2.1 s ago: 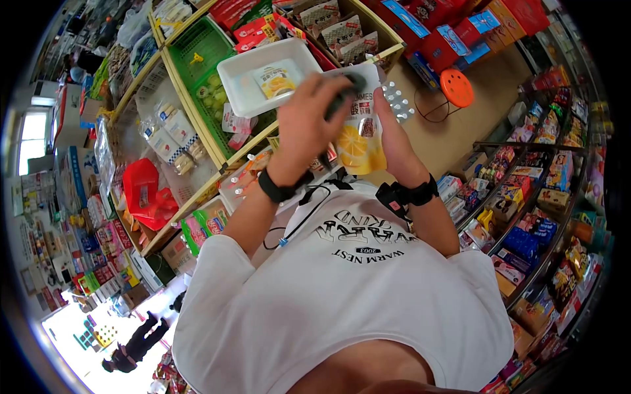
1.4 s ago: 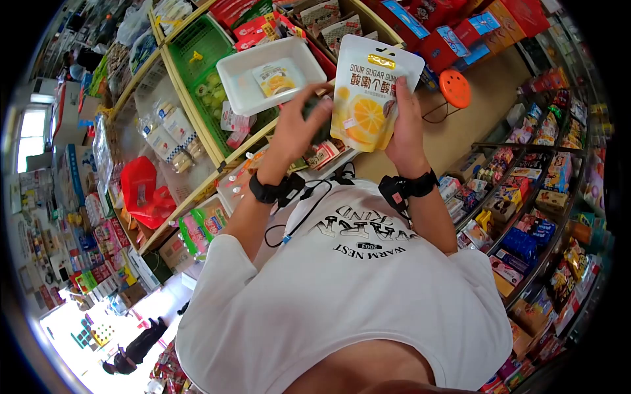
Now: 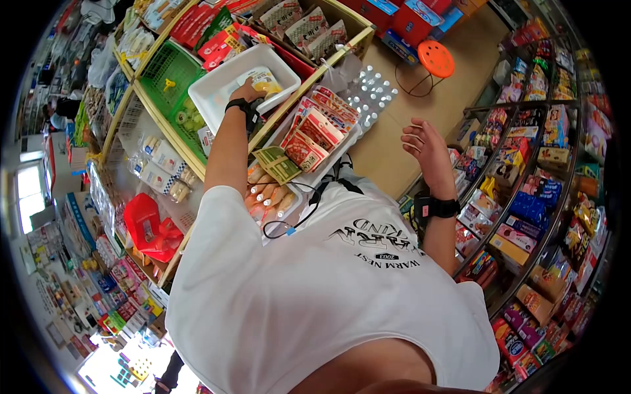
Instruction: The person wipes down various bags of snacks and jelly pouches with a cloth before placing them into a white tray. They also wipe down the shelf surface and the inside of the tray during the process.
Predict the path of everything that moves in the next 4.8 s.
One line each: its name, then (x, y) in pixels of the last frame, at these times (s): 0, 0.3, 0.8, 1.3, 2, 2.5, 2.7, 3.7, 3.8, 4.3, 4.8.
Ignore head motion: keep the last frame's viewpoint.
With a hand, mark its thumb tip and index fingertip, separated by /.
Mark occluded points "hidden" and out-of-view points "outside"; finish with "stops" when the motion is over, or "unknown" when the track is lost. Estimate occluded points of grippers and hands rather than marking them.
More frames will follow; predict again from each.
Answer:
dark green cloth: hidden hidden (247, 97) (219, 151) (305, 99) (309, 114) (327, 103) (255, 162) (230, 177) (230, 211) (246, 200)
yellow lemon gummy pouch: (260, 82) (266, 83) (256, 68) (298, 102) (321, 114) (341, 84) (338, 72) (319, 144) (313, 145) (296, 177) (299, 174)
left hand: (267, 92)/(250, 75) (272, 95)/(263, 77) (250, 74)/(250, 65) (196, 115)/(196, 104) (315, 106)/(310, 71) (307, 90)/(291, 55) (302, 85)/(290, 56) (248, 134)/(239, 125) (217, 155)/(213, 151) (216, 208)/(210, 204) (256, 194)/(247, 180)
right hand: (427, 123)/(412, 120) (434, 127)/(422, 125) (378, 101)/(365, 103) (317, 104)/(304, 97) (328, 104)/(312, 100) (358, 86)/(340, 77) (366, 73)/(344, 60) (331, 154)/(306, 135) (317, 150)/(303, 134) (300, 160)/(296, 150) (305, 166)/(302, 151)

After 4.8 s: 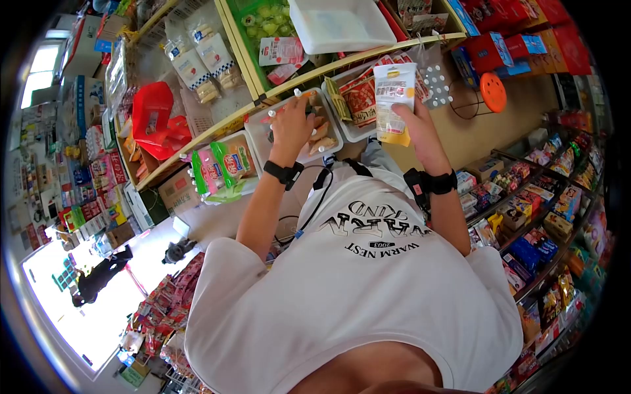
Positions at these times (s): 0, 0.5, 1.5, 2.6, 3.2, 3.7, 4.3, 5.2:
dark green cloth: (308, 110) (289, 118) stops
white plastic tray: (341, 22) (341, 22) (337, 18) (409, 47) (377, 63) (375, 67) (374, 58) (367, 65)
yellow lemon gummy pouch: hidden hidden hidden (313, 50) (408, 54) (401, 39) (380, 57) (404, 78)
yellow lemon gummy pouch: (394, 103) (382, 43) (357, 20) (430, 65) (417, 85) (402, 78) (409, 80) hidden
left hand: (312, 114)/(309, 96) (381, 43)/(369, 34) (292, 44)/(283, 40) (316, 44)/(307, 53) (398, 43)/(391, 41) (376, 27)/(381, 29) (365, 49)/(346, 25) (397, 68)/(406, 45)
right hand: (399, 101)/(395, 88) (391, 66)/(403, 31) (402, 27)/(400, 25) (454, 77)/(454, 69) (434, 74)/(433, 51) (427, 74)/(422, 53) (430, 74)/(425, 55) (426, 79)/(422, 58)

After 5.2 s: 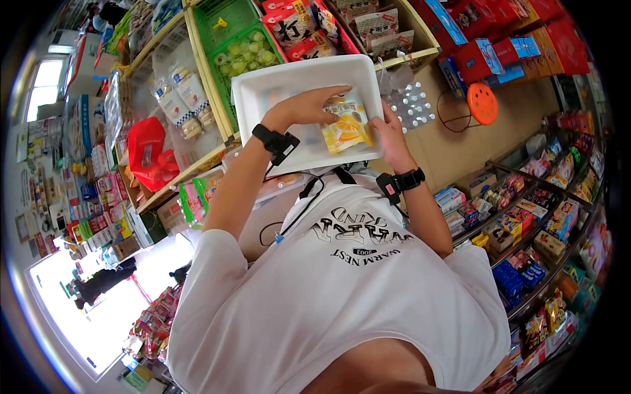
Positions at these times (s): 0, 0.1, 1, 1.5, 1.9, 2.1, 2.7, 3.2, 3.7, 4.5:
white plastic tray: (309, 112) (306, 113) (354, 96) (350, 103) (357, 99) (354, 99) (360, 111) (352, 125) (349, 158) (186, 205)
yellow lemon gummy pouch: (345, 122) (343, 122) (383, 110) (377, 117) (377, 113) (376, 111) (386, 125) (380, 135) (381, 167) (204, 197)
pink strawberry gummy pouch: hidden hidden (254, 93) (255, 95) (302, 72) (330, 92) (344, 105) (334, 118) (317, 155) (177, 215)
pink strawberry gummy pouch: (244, 101) (244, 101) (244, 101) (244, 101) (244, 101) (244, 101) (261, 95) (263, 92) (345, 162) (182, 211)
left hand: (335, 113)/(348, 84) (336, 115)/(349, 84) (262, 99)/(257, 75) (260, 86)/(258, 73) (281, 93)/(275, 69) (306, 98)/(301, 81) (266, 107)/(263, 95) (253, 87)/(258, 82) (297, 169)/(284, 155) (168, 241)/(164, 238)
right hand: (372, 118)/(371, 94) (369, 118)/(368, 95) (407, 126)/(407, 112) (398, 130)/(403, 116) (397, 125)/(401, 111) (396, 123)/(401, 110) (408, 141)/(417, 125) (402, 149)/(409, 128) (405, 168)/(406, 145) (273, 171)/(282, 186)

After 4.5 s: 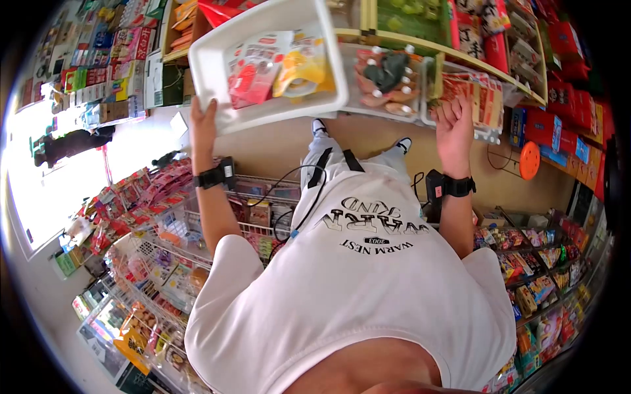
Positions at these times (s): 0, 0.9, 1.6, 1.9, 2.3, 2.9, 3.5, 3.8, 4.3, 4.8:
dark green cloth: (387, 71) (387, 71) (387, 71) (390, 63) (390, 68) (356, 60) (365, 76) (368, 111) (380, 87) (294, 35)
white plastic tray: (268, 64) (247, 64) (270, 68) (287, 64) (292, 70) (296, 86) (296, 89) (304, 83) (304, 85) (325, 107)
yellow lemon gummy pouch: (301, 67) (264, 59) (288, 71) (302, 65) (307, 72) (312, 90) (314, 95) (322, 91) (322, 101) (337, 129)
yellow lemon gummy pouch: (323, 77) (286, 73) (311, 86) (328, 78) (334, 86) (332, 106) (332, 113) (340, 110) (327, 128) (347, 148)
pink strawberry gummy pouch: (258, 68) (224, 63) (248, 69) (262, 68) (268, 73) (273, 82) (275, 82) (282, 77) (279, 72) (299, 95)
left hand: (212, 97)/(203, 92) (191, 78)/(191, 73) (217, 83)/(214, 77) (233, 82)/(228, 77) (238, 86)/(233, 80) (246, 90)/(241, 81) (248, 92)/(244, 84) (252, 87)/(248, 76) (246, 71)/(246, 52) (269, 88)/(266, 65)
right hand: (461, 93)/(459, 112) (307, 65)/(308, 63) (352, 57)/(359, 56) (386, 75)/(395, 58) (399, 62)/(405, 56) (351, 48)/(368, 39) (364, 81)/(370, 71) (364, 101)/(370, 94) (368, 62)/(379, 51) (285, 30)/(292, 17)

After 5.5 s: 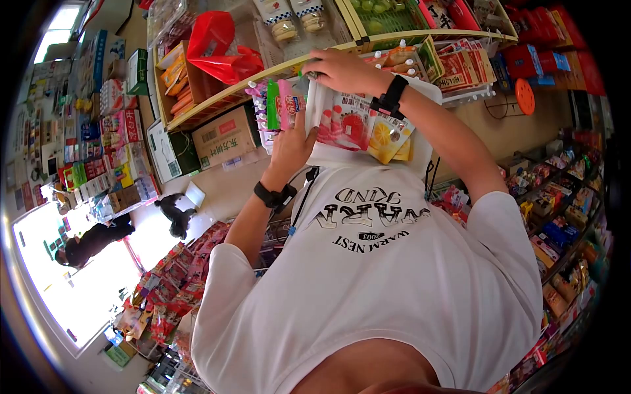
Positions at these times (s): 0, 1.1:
dark green cloth: (311, 71) (361, 81)
left hand: (315, 126)/(301, 107) (360, 72)/(358, 52)
right hand: (316, 79)/(304, 68) (362, 49)/(352, 55)

